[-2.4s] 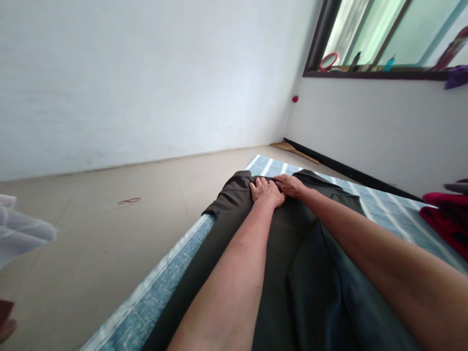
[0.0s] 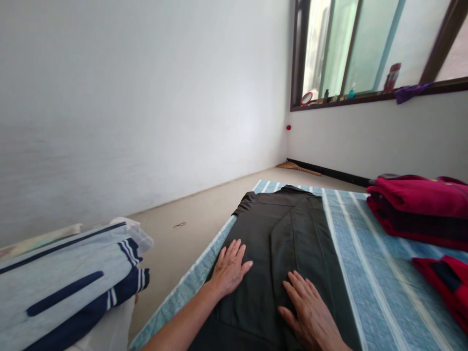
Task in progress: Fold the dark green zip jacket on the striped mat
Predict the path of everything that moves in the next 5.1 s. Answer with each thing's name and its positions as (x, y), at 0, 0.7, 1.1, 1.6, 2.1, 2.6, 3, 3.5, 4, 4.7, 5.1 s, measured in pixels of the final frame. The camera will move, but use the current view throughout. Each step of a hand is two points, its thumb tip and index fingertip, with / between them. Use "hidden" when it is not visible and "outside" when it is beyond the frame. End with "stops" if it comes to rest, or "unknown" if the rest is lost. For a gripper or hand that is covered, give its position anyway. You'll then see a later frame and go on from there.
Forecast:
left hand: (250, 262)/(245, 247) (245, 286)/(239, 264) (231, 280)/(236, 268) (237, 290)/(236, 267) (257, 282)/(252, 259) (252, 279)/(250, 261) (250, 280)/(248, 261) (234, 268)/(246, 266) (236, 270)/(243, 264) (232, 270)/(238, 264) (231, 268)/(237, 264)

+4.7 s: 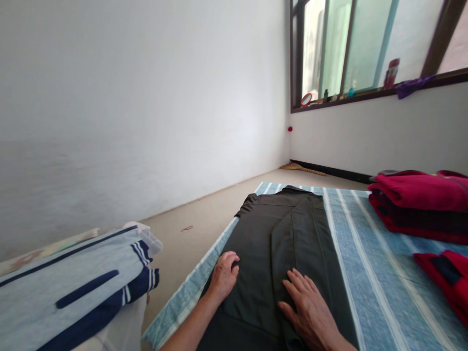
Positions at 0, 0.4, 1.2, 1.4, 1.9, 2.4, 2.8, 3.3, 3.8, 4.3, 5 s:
left hand: (234, 268)/(240, 262) (233, 266)/(239, 262) (230, 273)/(239, 261) (230, 274)/(240, 260) (228, 281)/(239, 257) (234, 270)/(237, 256) (235, 275)/(236, 255) (232, 271)/(236, 255) (233, 271)/(237, 255) (232, 276)/(236, 254) (232, 283)/(235, 254)

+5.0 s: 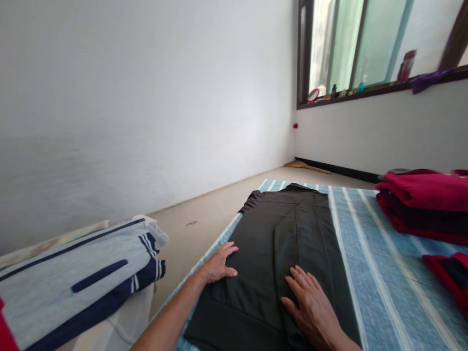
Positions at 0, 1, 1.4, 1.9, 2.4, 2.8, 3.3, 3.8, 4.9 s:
left hand: (235, 276)/(238, 249) (249, 279)/(246, 256) stops

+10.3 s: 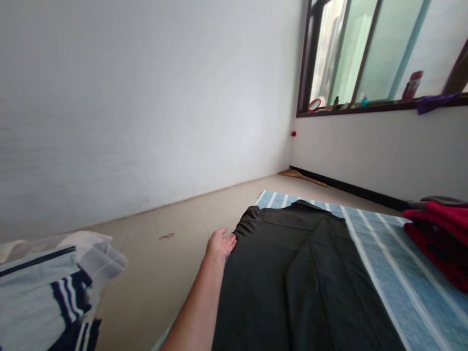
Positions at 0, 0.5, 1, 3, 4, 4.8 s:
dark green zip jacket: (292, 278) (291, 273) (286, 266) (313, 273) (309, 274) (307, 276)
left hand: (226, 225)/(229, 228) (229, 226)/(229, 231) (236, 231)/(235, 232) (269, 261)/(270, 251) (264, 256)/(269, 250) (259, 252)/(258, 264)

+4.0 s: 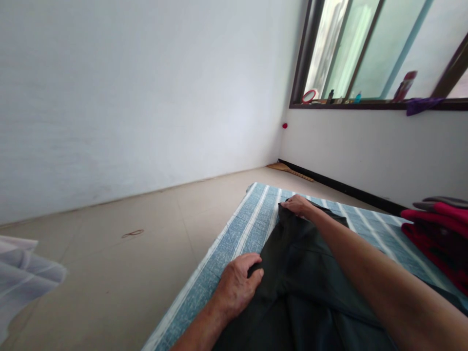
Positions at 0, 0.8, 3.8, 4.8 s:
dark green zip jacket: (311, 288) (305, 286) outside outside
left hand: (260, 271)/(265, 262) (252, 264)/(250, 283) unknown

